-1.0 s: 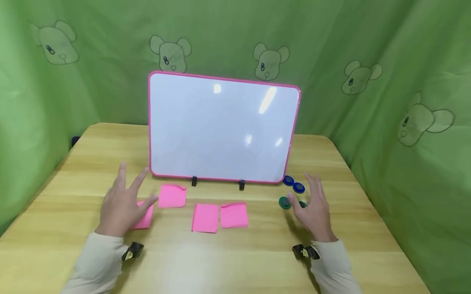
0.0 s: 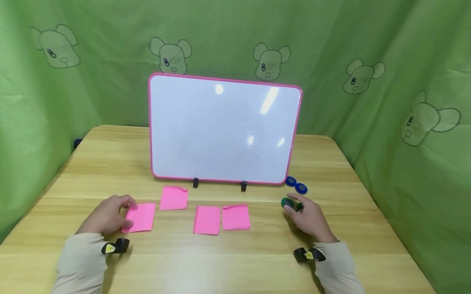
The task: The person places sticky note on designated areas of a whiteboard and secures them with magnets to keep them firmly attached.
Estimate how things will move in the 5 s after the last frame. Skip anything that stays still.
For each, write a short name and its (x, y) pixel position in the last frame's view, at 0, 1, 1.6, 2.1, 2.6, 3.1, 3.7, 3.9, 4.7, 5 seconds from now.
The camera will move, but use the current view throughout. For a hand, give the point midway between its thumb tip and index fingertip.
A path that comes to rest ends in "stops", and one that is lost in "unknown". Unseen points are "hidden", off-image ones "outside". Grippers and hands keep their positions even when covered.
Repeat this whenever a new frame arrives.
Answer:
pink sticky note: (139, 217) (141, 213) (143, 200) (143, 195) (148, 192) (148, 190) (151, 181) (153, 177) (159, 167) (163, 162)
round green magnet: (287, 203) (287, 207) (288, 206) (290, 205) (291, 202) (289, 195) (278, 182) (275, 175) (264, 157) (257, 152)
left hand: (148, 216) (146, 209) (147, 201) (149, 198) (151, 197) (152, 189) (156, 179) (158, 174) (164, 163) (167, 159)
right hand: (296, 200) (297, 206) (298, 204) (300, 202) (302, 199) (300, 193) (290, 179) (286, 173) (276, 156) (271, 150)

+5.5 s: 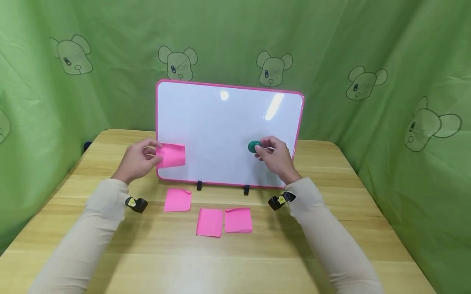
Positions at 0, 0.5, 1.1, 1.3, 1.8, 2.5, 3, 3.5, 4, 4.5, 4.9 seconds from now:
pink sticky note: (171, 155) (174, 149) (177, 144) (176, 143) (178, 140) (184, 132) (187, 128) (189, 124) (190, 122) stops
round green magnet: (255, 147) (249, 143) (241, 136) (238, 134) (233, 128) (222, 122) (215, 121) (206, 119) (199, 118) (196, 112) (195, 110)
left hand: (175, 153) (179, 147) (181, 142) (181, 140) (182, 137) (188, 129) (192, 125) (194, 121) (196, 117) stops
right hand: (267, 146) (261, 142) (254, 135) (251, 132) (247, 127) (237, 122) (231, 121) (221, 119) (214, 118) (212, 114) (211, 112)

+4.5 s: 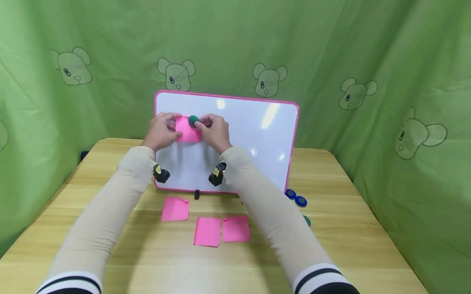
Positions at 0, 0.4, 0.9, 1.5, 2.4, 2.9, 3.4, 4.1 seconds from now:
left hand: (194, 125) (194, 125) (195, 125) (195, 125) (193, 133) (191, 139) (188, 150) (186, 173)
right hand: (210, 123) (209, 121) (211, 121) (213, 124) (226, 135) (243, 142) (261, 150) (289, 172)

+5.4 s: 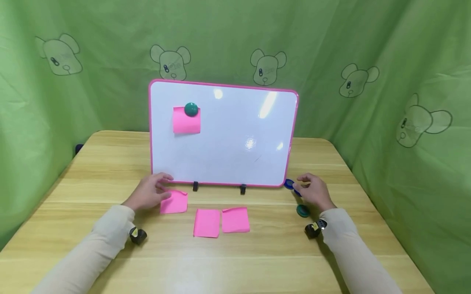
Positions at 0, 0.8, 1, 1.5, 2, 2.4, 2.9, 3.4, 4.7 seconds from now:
pink sticky note: (174, 202) (174, 202) (174, 202) (174, 202) (175, 202) (176, 202) (176, 197) (178, 192) (182, 181)
round blue magnet: (298, 191) (299, 189) (299, 189) (300, 190) (299, 189) (299, 188) (298, 186) (297, 182) (288, 175)
left hand: (184, 187) (184, 192) (184, 195) (184, 201) (184, 198) (182, 194) (182, 190) (185, 189) (189, 178)
right hand: (306, 182) (306, 188) (306, 189) (306, 190) (306, 190) (307, 185) (308, 181) (306, 178) (298, 172)

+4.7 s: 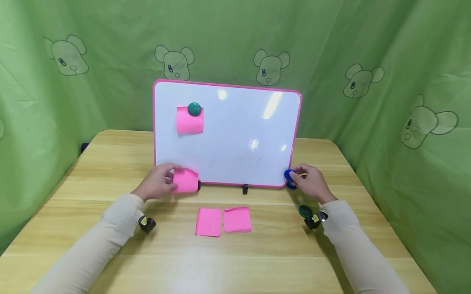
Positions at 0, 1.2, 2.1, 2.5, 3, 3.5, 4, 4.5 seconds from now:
pink sticky note: (185, 180) (194, 170) (202, 162) (205, 158) (208, 154) (211, 151) (215, 147) (219, 144)
round blue magnet: (290, 175) (283, 166) (277, 157) (274, 153) (271, 149) (266, 146) (262, 143) (259, 140)
left hand: (192, 177) (201, 168) (210, 159) (212, 156) (215, 152) (218, 148) (222, 145) (226, 141)
right hand: (301, 173) (295, 164) (289, 155) (286, 151) (283, 147) (279, 145) (275, 141) (272, 138)

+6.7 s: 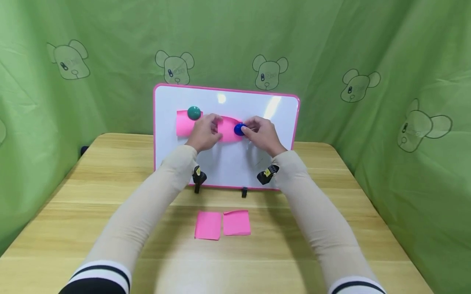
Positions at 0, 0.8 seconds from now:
round blue magnet: (240, 129) (237, 120)
right hand: (254, 128) (252, 118)

